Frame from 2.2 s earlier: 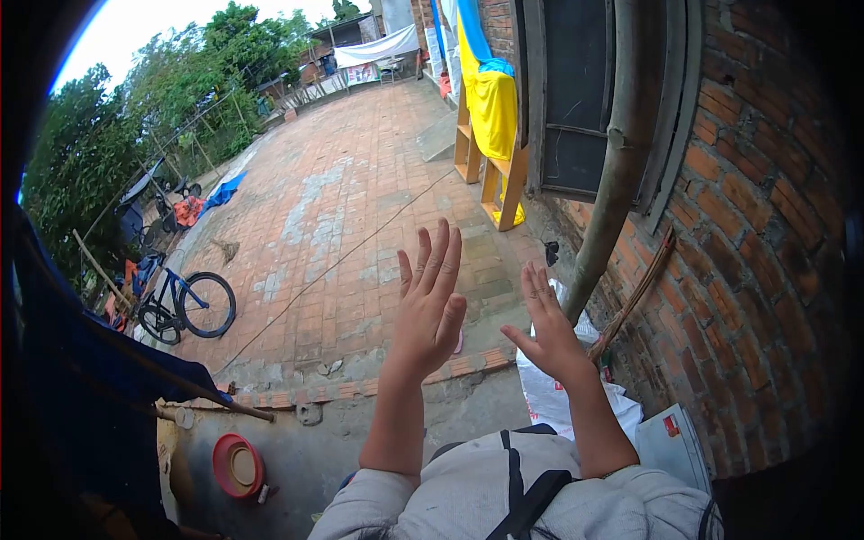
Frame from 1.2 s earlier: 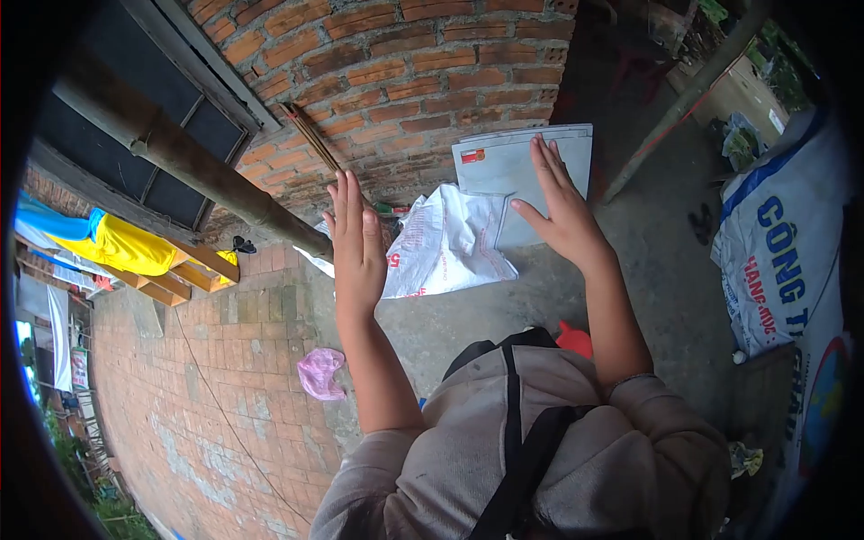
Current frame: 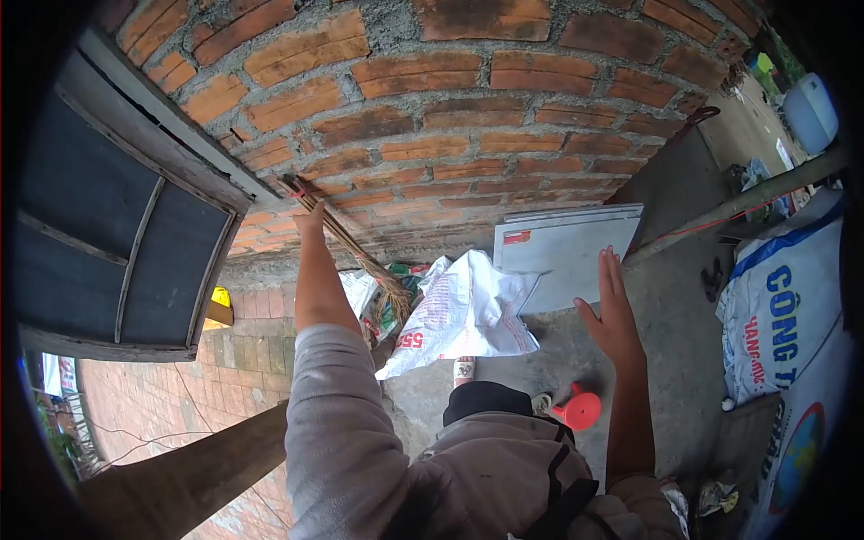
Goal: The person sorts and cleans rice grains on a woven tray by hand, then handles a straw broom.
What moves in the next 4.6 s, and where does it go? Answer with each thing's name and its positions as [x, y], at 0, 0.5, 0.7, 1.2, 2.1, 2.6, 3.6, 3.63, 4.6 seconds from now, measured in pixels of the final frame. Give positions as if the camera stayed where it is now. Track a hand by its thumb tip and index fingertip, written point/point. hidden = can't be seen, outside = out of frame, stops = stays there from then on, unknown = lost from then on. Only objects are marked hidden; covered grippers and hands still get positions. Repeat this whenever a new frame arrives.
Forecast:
straw broom: [351, 246] [420, 261] [435, 262] [705, 443] [707, 389] [745, 376] [723, 387] [724, 384] [680, 386]
left hand: [322, 200]/[292, 215] [426, 228]/[417, 221] [429, 217]/[421, 215] [721, 464]/[733, 462] [733, 420]/[743, 420] [758, 403]/[755, 407] [743, 412]/[746, 414] [742, 408]/[744, 410] [696, 415]/[700, 419]
right hand: [582, 301]/[606, 253] [618, 344]/[645, 315] [623, 363]/[646, 336] [671, 416]/[643, 409] [709, 403]/[715, 391] [762, 390]/[752, 385] [736, 407]/[733, 407] [735, 403]/[733, 404] [683, 407]/[681, 414]

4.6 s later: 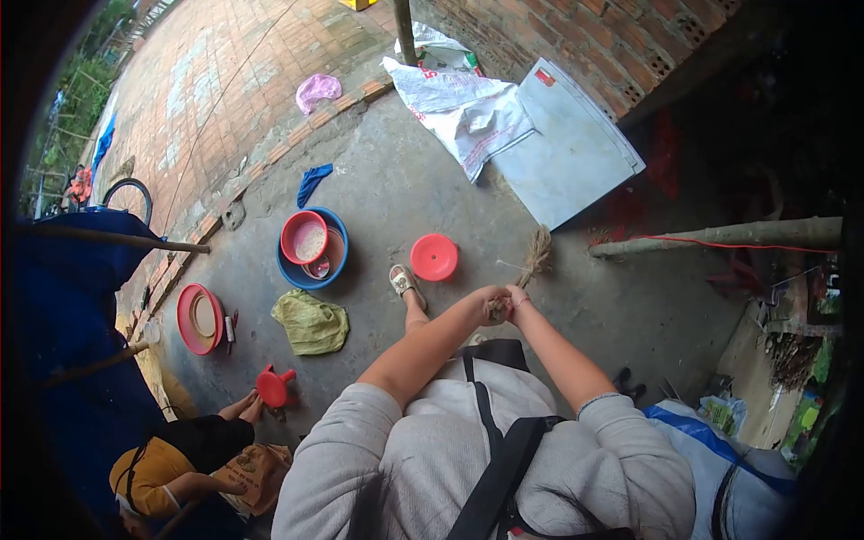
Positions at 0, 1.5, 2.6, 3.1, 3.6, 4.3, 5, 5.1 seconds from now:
straw broom: [525, 275] [389, 96] [394, 86] [403, 129] [398, 111] [397, 167] [307, 136] [309, 130]
left hand: [507, 291]/[504, 297] [405, 99]/[411, 100] [402, 88]/[406, 89] [432, 114]/[440, 115] [406, 119]/[410, 120] [374, 187]/[374, 194] [315, 149]/[320, 154] [322, 133]/[327, 138]
right hand: [504, 285]/[494, 289] [400, 109]/[393, 121] [394, 108]/[405, 109] [419, 138]/[422, 147] [397, 134]/[401, 144] [385, 188]/[378, 201] [309, 155]/[310, 172] [321, 154]/[322, 166]

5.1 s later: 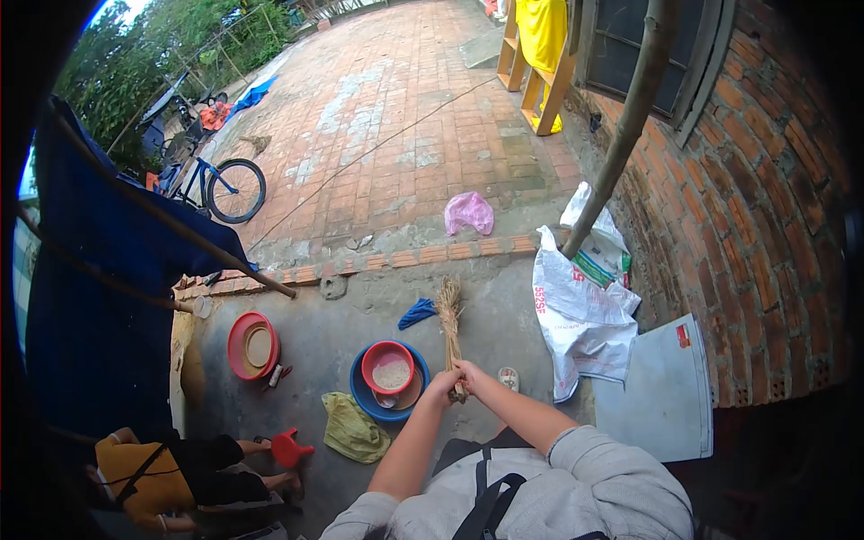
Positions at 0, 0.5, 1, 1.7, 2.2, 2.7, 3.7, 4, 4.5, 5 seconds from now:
straw broom: [451, 337] [481, 300] [479, 287] [488, 295] [513, 361] [535, 392] [499, 392] [490, 338] [536, 383] [496, 343]
left hand: [464, 370]/[466, 375] [493, 320]/[495, 325] [506, 322]/[506, 323] [480, 333]/[480, 336] [507, 402]/[503, 407] [525, 419]/[522, 425] [470, 413]/[468, 417] [493, 363]/[492, 366] [521, 404]/[515, 409] [470, 365]/[465, 370]
right hand: [450, 358]/[445, 371] [475, 320]/[468, 333] [480, 309]/[478, 319] [479, 307]/[471, 314] [509, 376]/[492, 382] [537, 413]/[523, 413] [469, 392]/[457, 391] [489, 347]/[476, 350] [524, 391]/[514, 386] [482, 349]/[469, 347]

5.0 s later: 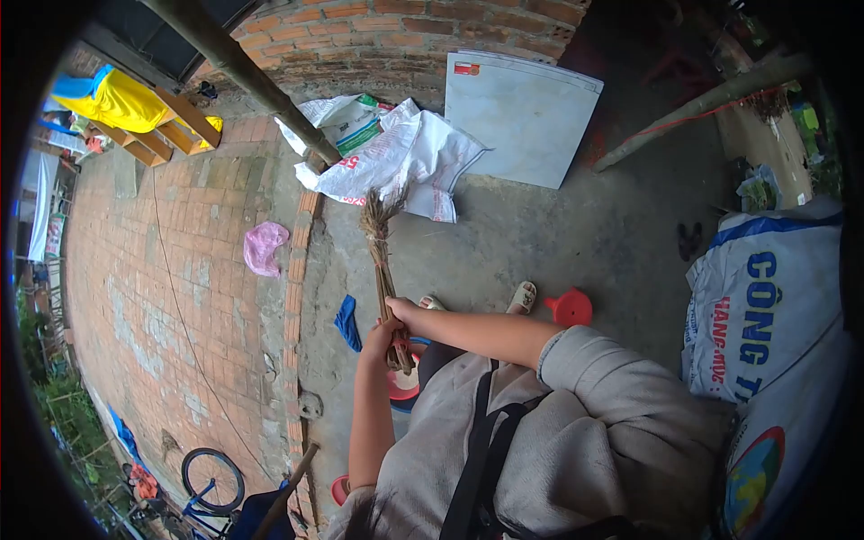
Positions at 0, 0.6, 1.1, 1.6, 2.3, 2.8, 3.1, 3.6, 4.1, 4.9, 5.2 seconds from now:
straw broom: [385, 281] [538, 259] [434, 306] [477, 278] [643, 278] [609, 235] [657, 231] [643, 223] [625, 302] [519, 348] [518, 392]
left hand: [399, 320]/[403, 324] [531, 288]/[534, 293] [451, 344]/[455, 341] [496, 297]/[502, 304] [641, 296]/[638, 300] [612, 256]/[615, 262] [662, 250]/[662, 257] [643, 235]/[648, 236] [655, 337]/[660, 331] [550, 358]/[555, 358] [534, 390]/[535, 388]
right hand: [389, 295]/[383, 308] [522, 274]/[516, 278] [422, 327]/[433, 334] [483, 285]/[481, 297] [625, 283]/[616, 286] [587, 247]/[583, 253] [646, 245]/[643, 250] [616, 242]/[609, 242] [612, 331]/[606, 327] [528, 346]/[532, 352] [519, 387]/[532, 389]

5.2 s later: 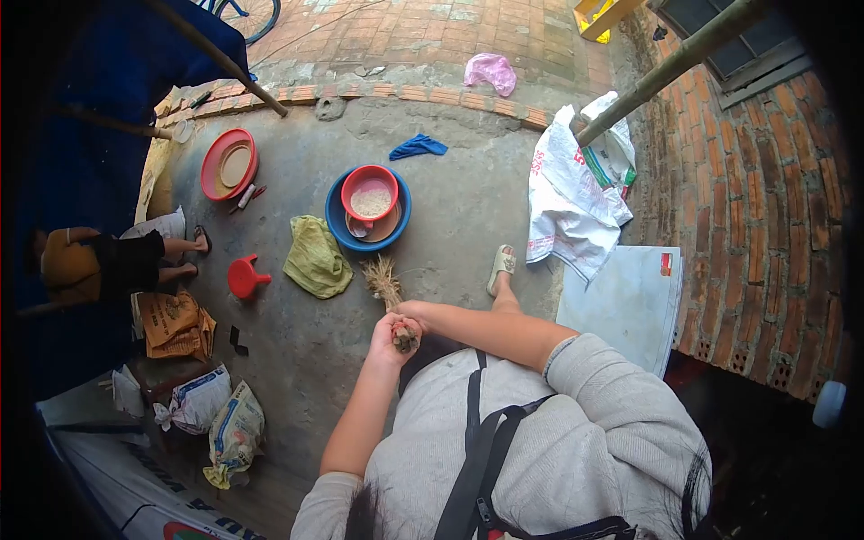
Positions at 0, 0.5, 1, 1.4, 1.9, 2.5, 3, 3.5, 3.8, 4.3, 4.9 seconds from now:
straw broom: [391, 300] [505, 192] [514, 99] [516, 39] [525, 45] [510, 66] [445, 112] [491, 121] [483, 85] [492, 156] [483, 173]
small blue cloth: [419, 146] [419, 146] [419, 146] [419, 146] [482, 37] [412, 112] stops
left hand: [403, 314]/[406, 315] [535, 190]/[537, 192] [527, 104]/[535, 110] [517, 33]/[524, 37] [533, 19]/[537, 22] [512, 49]/[517, 53] [469, 110]/[472, 114] [520, 123]/[526, 130] [498, 84]/[500, 88] [502, 161]/[500, 166] [481, 204]/[473, 200]
right hand: [389, 305]/[387, 319] [503, 206]/[499, 213] [490, 111]/[488, 121] [495, 47]/[493, 55] [506, 49]/[496, 59] [497, 78]/[489, 87] [447, 129]/[440, 140] [500, 137]/[490, 147] [471, 100]/[463, 110] [483, 172]/[473, 180] [481, 187]/[465, 187]

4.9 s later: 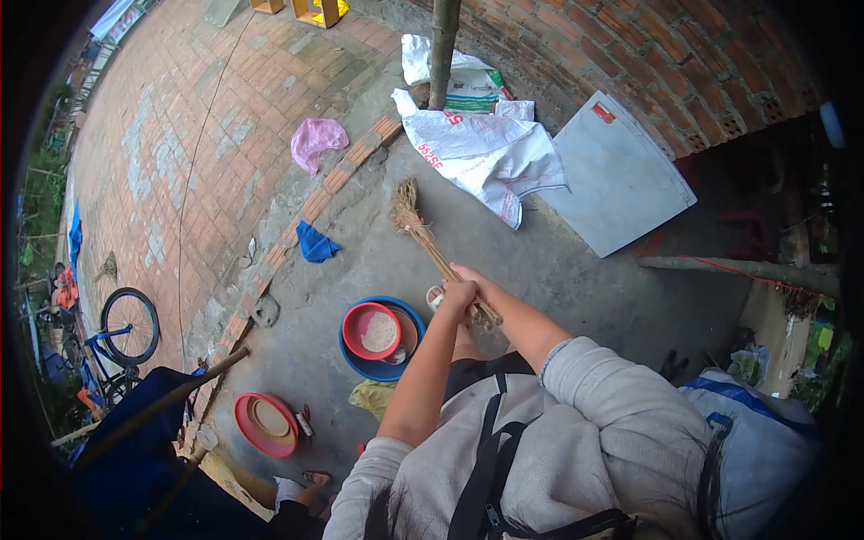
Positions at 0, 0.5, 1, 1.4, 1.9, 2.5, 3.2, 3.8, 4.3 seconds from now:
straw broom: [437, 256] [548, 312] [468, 348] [526, 317] [494, 321] [624, 303] [632, 311] [665, 288] [627, 245]
left hand: [471, 286]/[459, 285] [566, 345]/[560, 346] [499, 383]/[501, 385] [560, 343]/[547, 341] [518, 355]/[518, 356] [659, 319]/[661, 320] [662, 318]/[663, 319] [681, 308]/[680, 311] [623, 257]/[626, 260]
right hand: [447, 263]/[440, 279] [543, 306]/[530, 317] [460, 351]/[453, 363] [526, 332]/[520, 346] [485, 328]/[482, 330] [616, 305]/[613, 315] [618, 312]/[616, 324] [649, 293]/[649, 299] [616, 252]/[612, 257]

